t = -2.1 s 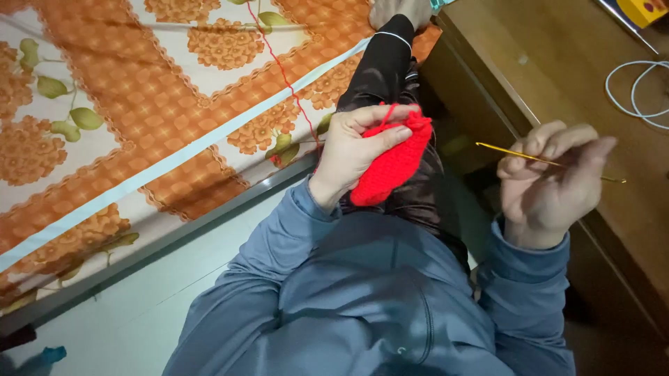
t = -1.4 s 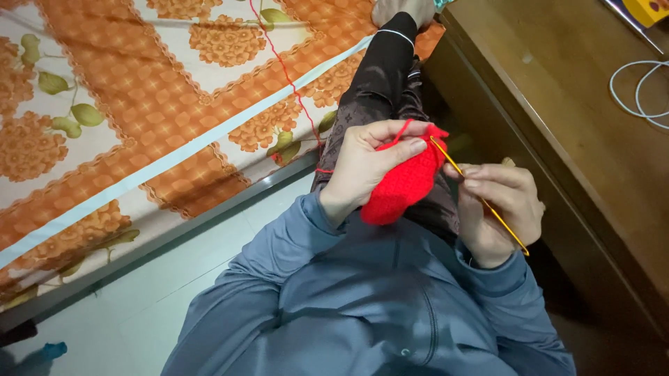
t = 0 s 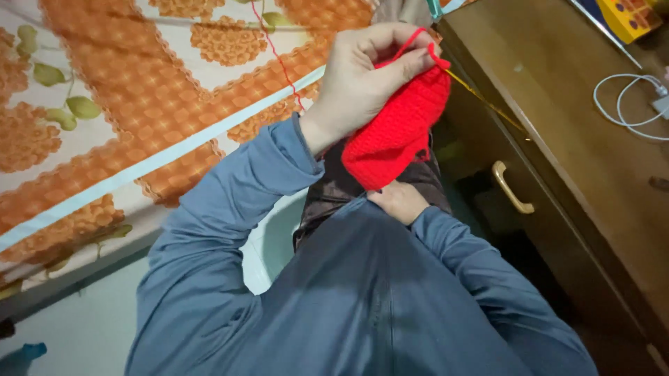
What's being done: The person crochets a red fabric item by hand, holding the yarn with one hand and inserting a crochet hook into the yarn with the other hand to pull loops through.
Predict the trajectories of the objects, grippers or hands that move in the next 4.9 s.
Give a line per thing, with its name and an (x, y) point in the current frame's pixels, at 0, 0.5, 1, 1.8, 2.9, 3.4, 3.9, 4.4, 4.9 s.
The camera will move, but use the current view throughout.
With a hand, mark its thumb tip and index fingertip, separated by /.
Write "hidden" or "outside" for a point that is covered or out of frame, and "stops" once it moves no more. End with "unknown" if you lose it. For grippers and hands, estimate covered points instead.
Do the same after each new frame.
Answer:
red crochet piece with yarn: (399, 125) (404, 140) (414, 162) (424, 172) (427, 165) (419, 172) (432, 171) (425, 176) (440, 160)
gold crochet hook: (483, 99) (486, 129) (491, 167) (487, 157) (480, 167) (483, 171) (486, 177) (468, 165) (510, 158)
left hand: (425, 61)/(434, 52) (438, 90)/(440, 82) (442, 126)/(445, 115) (454, 150)/(457, 127) (442, 124)/(436, 63) (408, 102)/(422, 140) (454, 157)/(455, 81) (448, 161)/(445, 81) (454, 135)/(475, 91)
right hand: (376, 201)/(371, 193) (412, 227)/(414, 233) (461, 157)/(467, 145) (473, 154)/(468, 136) (458, 155)/(461, 150) (462, 158)/(463, 152) (470, 169)/(467, 156) (452, 177)/(455, 173) (473, 152)/(477, 143)

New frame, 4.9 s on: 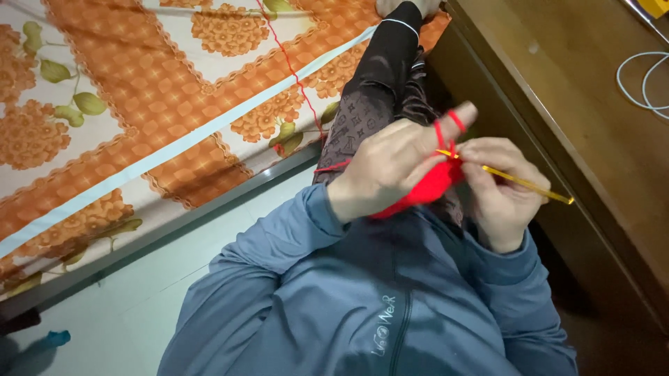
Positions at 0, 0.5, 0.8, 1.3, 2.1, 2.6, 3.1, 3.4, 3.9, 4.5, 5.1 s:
red crochet piece with yarn: (426, 186) (413, 182) (409, 187) (411, 189) (413, 186) (399, 182) (386, 157) (403, 178) (411, 190) (414, 189) (422, 186)
gold crochet hook: (505, 175) (487, 169) (484, 172) (493, 173) (499, 173) (489, 189) (462, 139) (494, 185) (499, 171) (508, 176) (510, 199)
left hand: (442, 157)/(459, 116) (415, 174)/(426, 97) (416, 173)/(429, 99) (422, 176)/(425, 100) (424, 169)/(426, 93) (416, 163)/(414, 86) (384, 129)/(360, 54) (418, 163)/(411, 86) (419, 181)/(430, 101) (420, 177)/(435, 106) (423, 176)/(437, 122)
right hand: (466, 168)/(470, 160) (456, 168)/(463, 162) (463, 175)/(462, 164) (474, 175)/(464, 167) (473, 174)/(463, 165) (435, 193)/(437, 145) (481, 173)/(481, 164) (449, 181)/(449, 158) (468, 173)/(461, 169) (469, 179)/(465, 173) (454, 183)/(451, 176)

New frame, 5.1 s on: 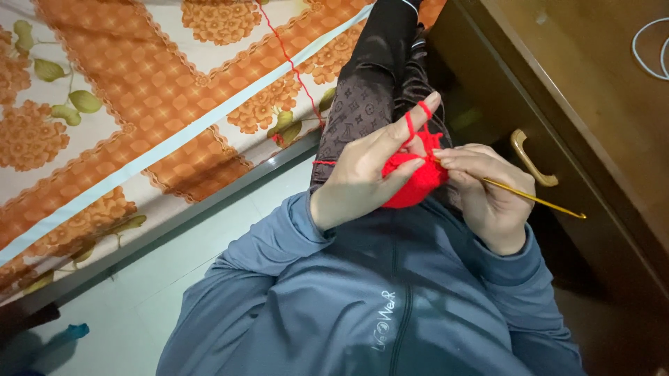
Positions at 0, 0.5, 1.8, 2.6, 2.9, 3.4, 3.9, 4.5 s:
red crochet piece with yarn: (415, 178) (411, 177) (430, 182) (421, 172) (419, 193) (407, 195) (403, 191) (395, 189)
gold crochet hook: (508, 188) (463, 206) (495, 183) (492, 169) (484, 156) (499, 184) (509, 188) (528, 191)
left hand: (416, 167)/(428, 110) (419, 158)/(388, 83) (435, 163)/(439, 130) (426, 150)/(412, 104) (429, 166)/(426, 139) (440, 175)/(417, 80) (426, 169)/(424, 82) (420, 178)/(441, 88)
right hand: (450, 173)/(447, 166) (431, 157)/(432, 156) (459, 169)/(458, 155) (452, 147)/(453, 140) (474, 150)/(462, 141) (456, 173)/(458, 165) (461, 169)/(461, 166) (471, 174)/(469, 177)

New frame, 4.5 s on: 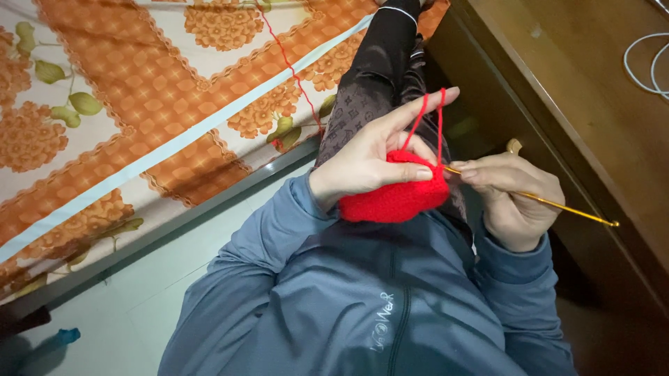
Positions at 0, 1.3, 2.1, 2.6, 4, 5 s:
red crochet piece with yarn: (398, 191) (406, 202) (415, 201) (413, 199) (425, 188) (431, 188)
gold crochet hook: (528, 195) (533, 208) (505, 188) (517, 171) (496, 219) (525, 185)
left hand: (423, 181)/(445, 93) (435, 184)/(443, 98) (443, 186)/(459, 116) (432, 174)/(441, 110) (436, 174)/(424, 101) (442, 164)/(446, 106)
right hand: (473, 178)/(471, 181) (489, 186)/(483, 186) (472, 183)/(470, 175) (486, 171)/(482, 167) (450, 183)/(459, 178) (498, 181)/(500, 172)

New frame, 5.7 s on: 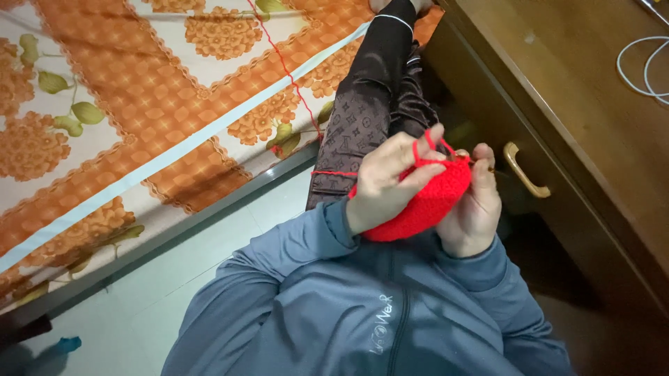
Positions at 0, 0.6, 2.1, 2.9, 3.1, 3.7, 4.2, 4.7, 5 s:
red crochet piece with yarn: (420, 201) (425, 200) (412, 200) (400, 203) (400, 201) (429, 196) (421, 196) stops
gold crochet hook: (477, 162) (495, 164) (501, 190) (536, 186) (534, 170) (497, 183) (491, 172) (507, 174) (518, 181)
left hand: (442, 170)/(437, 140) (443, 185)/(445, 171) (445, 174)/(436, 106) (428, 189)/(450, 126) (429, 188)/(452, 132) (446, 169)/(453, 141) (435, 178)/(436, 114) (431, 177)/(431, 120) (431, 178)/(430, 120)
right hand: (482, 167)/(478, 152) (478, 157)/(476, 140) (458, 175)/(462, 167) (484, 176)/(483, 178) (498, 172)/(489, 171) (461, 177)/(457, 173) (470, 171)/(463, 169) (478, 175)/(466, 176) (477, 178)/(467, 181)

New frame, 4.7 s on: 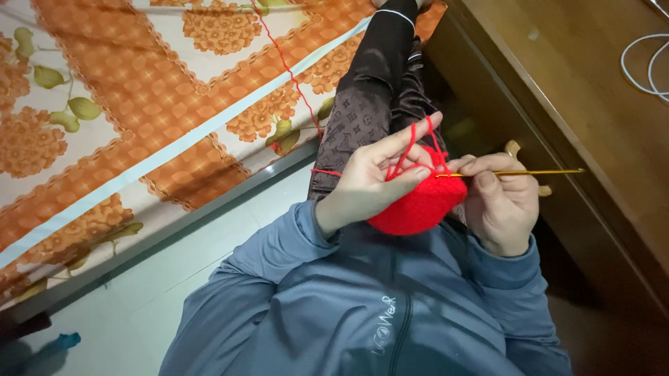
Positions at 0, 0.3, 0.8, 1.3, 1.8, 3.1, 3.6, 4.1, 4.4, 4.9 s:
gold crochet hook: (509, 173) (520, 180) (512, 206) (476, 215) (507, 214) (503, 177) (464, 155) (504, 184) (524, 189) (545, 187)
left hand: (432, 175)/(433, 117) (431, 176)/(432, 117) (434, 175)/(436, 123) (440, 169)/(430, 116) (432, 158)/(429, 112) (441, 166)/(439, 119) (439, 168)/(439, 144) (448, 167)/(439, 104) (449, 168)/(445, 104) (443, 182)/(451, 119)
right hand: (480, 174)/(467, 175) (479, 177)/(468, 180) (460, 181)/(455, 180) (441, 171)/(452, 174) (474, 186)/(459, 189) (481, 172)/(472, 160) (480, 161)/(473, 149) (471, 174)/(469, 157) (481, 173)/(476, 167) (489, 177)/(477, 177)

